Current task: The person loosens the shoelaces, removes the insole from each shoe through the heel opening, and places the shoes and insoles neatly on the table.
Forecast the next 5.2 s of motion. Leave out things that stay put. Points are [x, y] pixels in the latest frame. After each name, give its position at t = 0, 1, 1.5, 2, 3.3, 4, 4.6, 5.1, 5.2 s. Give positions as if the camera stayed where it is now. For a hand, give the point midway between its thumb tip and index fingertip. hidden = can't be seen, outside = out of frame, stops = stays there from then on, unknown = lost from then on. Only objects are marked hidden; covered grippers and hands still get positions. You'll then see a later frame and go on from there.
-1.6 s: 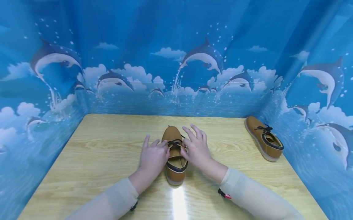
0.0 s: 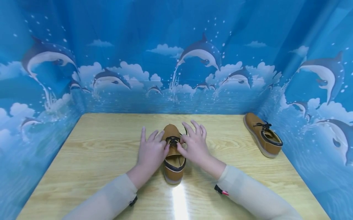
left hand: [166, 146] [160, 151] [159, 148] [162, 146] [163, 131] [172, 127] [170, 129] [163, 138] [162, 140]
right hand: [180, 145] [190, 146] [188, 144] [186, 142] [186, 150] [185, 150] [187, 151] [191, 146] [191, 145]

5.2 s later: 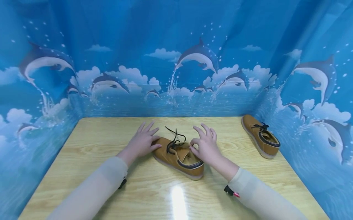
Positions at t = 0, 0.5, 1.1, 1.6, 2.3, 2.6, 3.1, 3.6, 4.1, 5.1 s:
left hand: [161, 143] [155, 151] [158, 153] [161, 154] stops

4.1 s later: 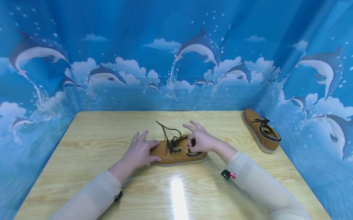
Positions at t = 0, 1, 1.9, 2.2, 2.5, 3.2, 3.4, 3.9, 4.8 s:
beige insole: hidden [190, 146] [191, 142] [194, 142] [203, 137] [232, 130] [239, 134] [241, 139] [233, 154]
right hand: [191, 149] [190, 149] [195, 137] [200, 137] [211, 128] [250, 125] [256, 130] [257, 138] [249, 161]

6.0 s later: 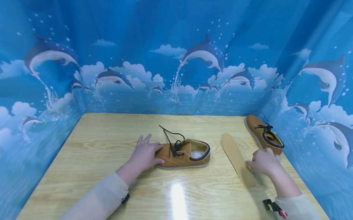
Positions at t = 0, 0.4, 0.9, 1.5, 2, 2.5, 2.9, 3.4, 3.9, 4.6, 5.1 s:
tan lace-up shoe: [181, 155] [181, 155] [181, 155] [182, 155] [182, 155] [180, 155] [177, 155] [176, 154] [175, 154] [173, 153] [169, 151]
right hand: [250, 165] [246, 154] [226, 139] [205, 140] [203, 146] [202, 149] [201, 154] [198, 158] [194, 155] [189, 155] [182, 155]

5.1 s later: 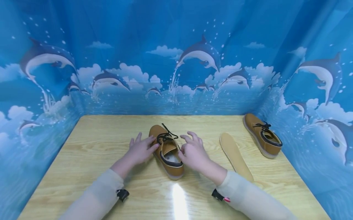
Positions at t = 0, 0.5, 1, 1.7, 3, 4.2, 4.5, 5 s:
tan lace-up shoe: [168, 152] [165, 150] [166, 150] [160, 150] [133, 149] [92, 147] [88, 146] [82, 144]
left hand: [156, 141] [151, 136] [159, 144] [152, 141] [122, 138] [76, 135] [68, 135] [60, 133]
right hand: [180, 156] [177, 155] [188, 146] [204, 129] [207, 133] unknown

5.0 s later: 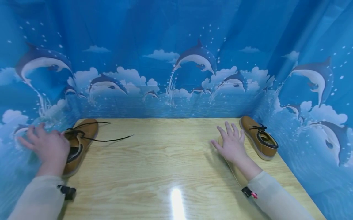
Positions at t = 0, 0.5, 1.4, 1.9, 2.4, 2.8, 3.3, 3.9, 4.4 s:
left hand: [56, 137] [53, 140] [84, 128] [110, 132] [133, 141] [144, 146] [159, 150] [172, 150] [178, 151]
right hand: [215, 133] [217, 132] [226, 128] [234, 127] [241, 126] [244, 125] [248, 125] [252, 128] [254, 130]

